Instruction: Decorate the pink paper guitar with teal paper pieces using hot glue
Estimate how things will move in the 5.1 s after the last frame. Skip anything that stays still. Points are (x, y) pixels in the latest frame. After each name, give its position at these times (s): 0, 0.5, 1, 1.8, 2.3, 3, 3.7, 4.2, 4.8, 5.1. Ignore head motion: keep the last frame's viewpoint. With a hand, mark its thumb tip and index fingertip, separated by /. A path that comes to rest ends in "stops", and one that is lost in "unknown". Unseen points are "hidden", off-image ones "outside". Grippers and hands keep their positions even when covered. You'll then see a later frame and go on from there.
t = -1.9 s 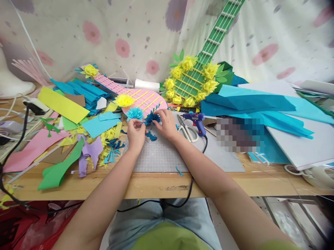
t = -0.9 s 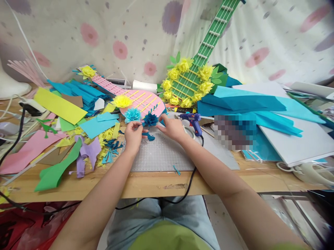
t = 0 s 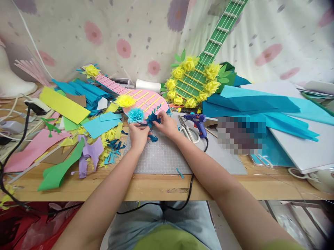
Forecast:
blue hot glue gun: (197, 120) (197, 120) (197, 120) (197, 120) (197, 120) (197, 120) (197, 120) (196, 119) (192, 125) (186, 128)
small teal paper piece: hidden hidden hidden hidden hidden (147, 133) (147, 133) (147, 133) (162, 133) (162, 133)
left hand: (148, 127)/(139, 125) (149, 125)/(139, 124) (151, 125)/(140, 123) (148, 121)/(143, 122) (147, 120)/(148, 122) (139, 122)/(134, 120) (144, 133)/(141, 134) (145, 132)/(142, 132) (163, 133)/(162, 134) (163, 133)/(162, 134)
right hand: (154, 122)/(157, 118) (154, 121)/(157, 118) (154, 122)/(157, 118) (154, 122)/(157, 118) (155, 122)/(158, 119) (163, 118)/(166, 119) (202, 131)/(208, 134) (192, 124)/(196, 126) (188, 129)/(189, 134) (182, 134)/(183, 135)

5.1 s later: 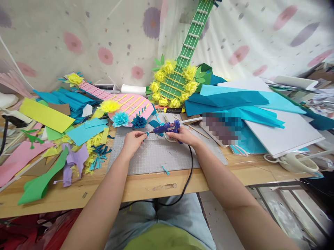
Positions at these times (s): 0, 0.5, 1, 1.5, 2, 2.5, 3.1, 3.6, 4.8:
blue hot glue gun: (169, 128) (168, 128) (169, 128) (169, 128) (172, 125) (180, 118) stops
right hand: (165, 133)/(168, 135) (165, 134)/(168, 135) (165, 133)/(168, 134) (166, 134)/(167, 134) (167, 130)/(171, 134) (174, 121)/(178, 122) (217, 128)/(214, 120) (223, 132)/(216, 125) (233, 133)/(226, 125)

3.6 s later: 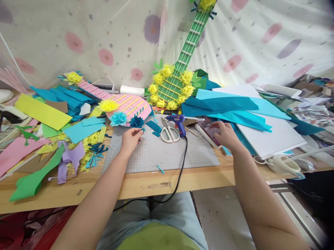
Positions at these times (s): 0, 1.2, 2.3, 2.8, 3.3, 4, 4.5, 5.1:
right hand: (216, 135)/(211, 127) (226, 136)/(220, 128) (226, 136)/(223, 131) (221, 131)/(220, 130) (221, 135)/(226, 133) (223, 137)/(226, 133) (218, 132)/(213, 125) (217, 131)/(212, 123)

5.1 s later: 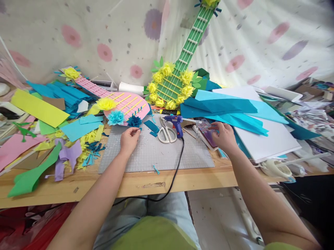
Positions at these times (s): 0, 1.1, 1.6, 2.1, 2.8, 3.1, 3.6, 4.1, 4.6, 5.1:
small teal paper piece: (140, 129) (140, 129) (140, 129) (139, 127) (135, 125) (137, 121) (147, 112) (149, 112) (147, 110) (144, 111)
left hand: (140, 130)/(140, 130) (140, 130)/(140, 130) (140, 130)/(140, 131) (139, 129)/(138, 128) (135, 125)/(132, 125) (135, 124)/(133, 122) (141, 117)/(144, 117) (114, 110)/(115, 105) (110, 115)/(108, 115) (106, 115)/(105, 114)
right hand: (214, 134)/(209, 125) (213, 133)/(209, 125) (212, 133)/(207, 126) (157, 146)/(159, 144) (135, 127)/(137, 126) (137, 121)/(140, 123) (149, 113)/(149, 114) (151, 114)/(151, 113) (150, 112)/(150, 112) (147, 113)/(147, 113)

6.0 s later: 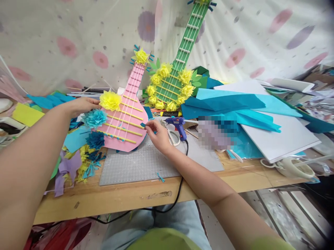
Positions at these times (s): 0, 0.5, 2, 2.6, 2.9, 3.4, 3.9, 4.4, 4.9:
small teal paper piece: (143, 125) (140, 129) (103, 139) (104, 139) (104, 138) (102, 138) (103, 141) (103, 143) hidden
left hand: (102, 109)/(105, 107) (103, 104)/(104, 103) (102, 138)/(97, 130) (102, 138)/(98, 130) (102, 137)/(98, 130) (102, 137)/(98, 130) (101, 138)/(98, 131) (103, 147)/(96, 128) (102, 145)/(94, 125)
right hand: (147, 127)/(146, 127) (142, 130)/(143, 130) (107, 145)/(106, 140) (107, 144)/(106, 139) (106, 142)/(107, 139) (104, 142)/(104, 141) (106, 146)/(104, 141) (107, 147)/(104, 141) (115, 148)/(109, 143)

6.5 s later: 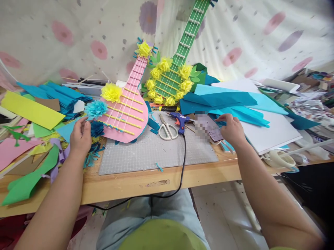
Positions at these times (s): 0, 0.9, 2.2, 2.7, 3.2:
blue hot glue gun: (181, 119) (181, 119) (177, 111) (154, 106) hidden
right hand: (225, 128)/(218, 119) (226, 134)/(216, 129) (176, 121)/(178, 119) (149, 117)/(151, 114) unknown

